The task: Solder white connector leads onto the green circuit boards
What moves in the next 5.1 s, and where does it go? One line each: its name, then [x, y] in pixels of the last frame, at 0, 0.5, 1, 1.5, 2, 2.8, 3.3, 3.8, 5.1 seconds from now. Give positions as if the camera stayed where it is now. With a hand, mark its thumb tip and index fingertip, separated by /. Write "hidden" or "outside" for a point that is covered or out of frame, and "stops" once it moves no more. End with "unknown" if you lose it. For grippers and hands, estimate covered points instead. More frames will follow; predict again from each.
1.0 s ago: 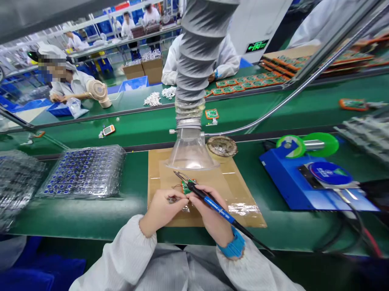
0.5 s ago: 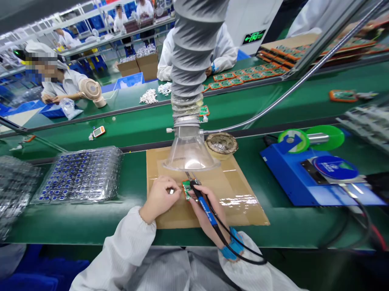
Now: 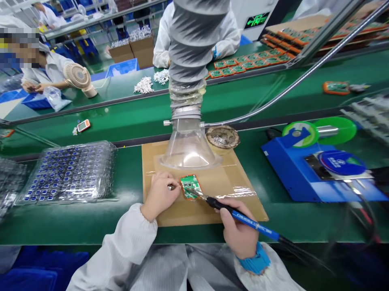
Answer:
blue and black soldering iron: [234, 213] [226, 214] [224, 214] [224, 215] [267, 196] [256, 194] [256, 194] [254, 195] hidden
green circuit board in orange case: [191, 187] [191, 186] [192, 185] [192, 185] [192, 186] [130, 112] [69, 127] stops
green circuit board in orange case: [165, 104] [165, 104] [165, 104] [165, 104] [165, 104] [165, 104] [159, 100] [151, 179] hidden
left hand: [178, 186]/[179, 192] [178, 186]/[179, 192] [178, 186]/[179, 192] [178, 186]/[179, 192] [178, 189]/[178, 192] [139, 123]/[137, 120] [154, 122]/[152, 124] [144, 168]/[138, 173] [60, 188]/[65, 185]
right hand: [220, 206]/[217, 202] [211, 205]/[210, 203] [210, 205]/[210, 204] [210, 206]/[210, 205] [247, 184]/[248, 180] [241, 186]/[245, 180] [241, 187]/[243, 181] [238, 187]/[241, 181] unknown

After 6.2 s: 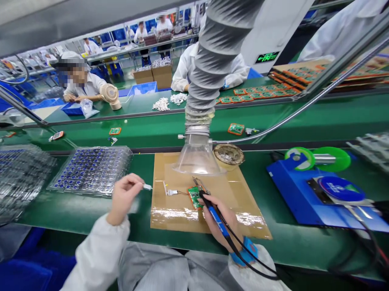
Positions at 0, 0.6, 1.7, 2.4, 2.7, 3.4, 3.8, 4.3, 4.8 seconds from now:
blue and black soldering iron: [212, 212] [218, 208] [219, 212] [241, 222] [234, 221] stops
small blue and silver component: [147, 187] [193, 203] hidden hidden hidden hidden hidden hidden hidden
left hand: [143, 181]/[139, 187] [200, 206]/[198, 211] [194, 201]/[194, 206] [187, 195]/[187, 202] stops
right hand: [204, 208]/[203, 196] [200, 203]/[205, 193] [199, 202]/[204, 195] [224, 212]/[223, 210] [218, 212]/[218, 209] [218, 212]/[218, 211] stops

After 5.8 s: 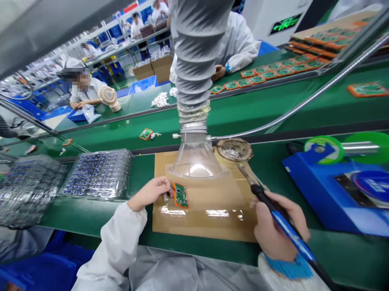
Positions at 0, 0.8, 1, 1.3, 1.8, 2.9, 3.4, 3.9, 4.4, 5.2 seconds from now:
blue and black soldering iron: hidden [261, 218] [264, 218] [261, 215] [207, 212] [207, 211] [207, 211] [216, 221] [218, 222] [233, 223]
green circuit board in orange case: [181, 195] [110, 136] stops
green circuit board in orange case: [146, 134] [145, 136] [154, 142] [171, 185] [182, 205] [181, 210] [184, 210] [186, 207] [191, 204] [193, 200]
small blue and silver component: hidden hidden hidden hidden hidden hidden [82, 175] [189, 216] hidden hidden
left hand: [172, 187]/[167, 191] [149, 139]/[146, 144] [152, 146]/[148, 153] [167, 189]/[165, 194] [116, 185]/[121, 184] [96, 173]/[94, 177] [90, 172]/[91, 174] [191, 217]/[189, 217] [198, 218]/[194, 223] [182, 198]/[182, 203]

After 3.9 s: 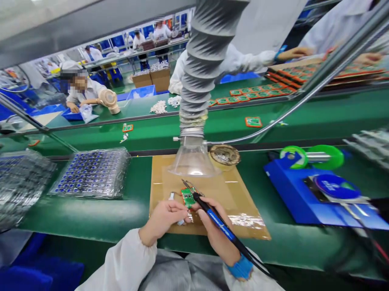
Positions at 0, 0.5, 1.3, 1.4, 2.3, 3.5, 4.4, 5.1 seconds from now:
blue and black soldering iron: [213, 216] [215, 216] [227, 218] [230, 219] [221, 221] [221, 221] [264, 213] [265, 208]
green circuit board in orange case: [189, 198] [191, 196] [191, 200] [191, 199] [193, 202] [192, 201] [192, 202] [161, 177]
left hand: [190, 211]/[187, 213] [198, 212]/[192, 219] [180, 197]/[180, 201] [179, 197]/[179, 202] [180, 196]/[179, 202] [180, 195]/[178, 202] [180, 196]/[178, 202] [157, 166]/[153, 169]
right hand: [200, 209]/[201, 200] [196, 210]/[200, 202] [210, 208]/[210, 201] [214, 211]/[212, 204] [208, 212]/[207, 211] [208, 213]/[208, 211] [243, 199]/[246, 195] [250, 196]/[252, 190]

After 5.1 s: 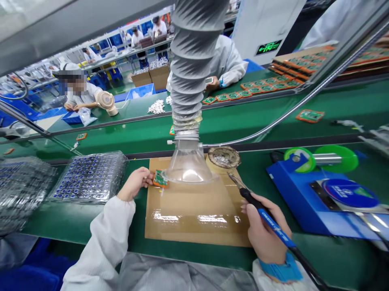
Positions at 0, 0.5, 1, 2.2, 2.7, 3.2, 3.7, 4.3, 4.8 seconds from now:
blue and black soldering iron: [264, 216] [260, 211] [260, 211] [195, 221] [196, 226] [191, 223] [208, 223] stops
green circuit board in orange case: [160, 179] [96, 139] stops
green circuit board in orange case: [173, 129] [169, 128] hidden [179, 207] [181, 204] [182, 202] [182, 204] [185, 202] [187, 201]
small blue and silver component: hidden hidden hidden hidden [80, 173] [128, 190] [184, 213] hidden hidden
left hand: [152, 171]/[148, 173] [172, 141]/[174, 137] [169, 148]/[169, 149] [85, 174]/[88, 174] [86, 176]/[86, 177] [124, 192]/[122, 195] [184, 215]/[184, 219] [186, 214]/[187, 220] [184, 209]/[184, 215]
right hand: [248, 203]/[251, 195] [244, 202]/[247, 195] [243, 202]/[246, 195] [185, 217]/[186, 203] [187, 220]/[185, 205] [185, 218]/[181, 204] [189, 215]/[193, 202] [189, 210]/[193, 202] [189, 210]/[192, 203]

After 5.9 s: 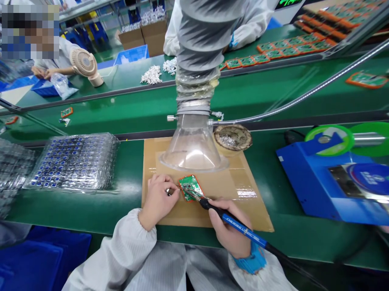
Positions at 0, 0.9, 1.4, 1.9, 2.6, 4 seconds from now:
blue and black soldering iron: [228, 219] [229, 222] [280, 215] [276, 200] [266, 204] [200, 200]
green circuit board in orange case: [191, 188] [191, 187] [192, 187] [177, 185] [118, 117] [118, 117]
green circuit board in orange case: hidden hidden hidden hidden [155, 107] [169, 219]
left hand: [176, 189]/[178, 194] [176, 190]/[178, 194] [176, 190]/[178, 195] [165, 183]/[161, 187] [165, 124]/[168, 116] [67, 158]/[72, 157]
right hand: [210, 207]/[208, 205] [211, 210]/[211, 208] [255, 198]/[257, 194] [256, 186]/[262, 175] [249, 193]/[252, 186] [191, 196]/[189, 183]

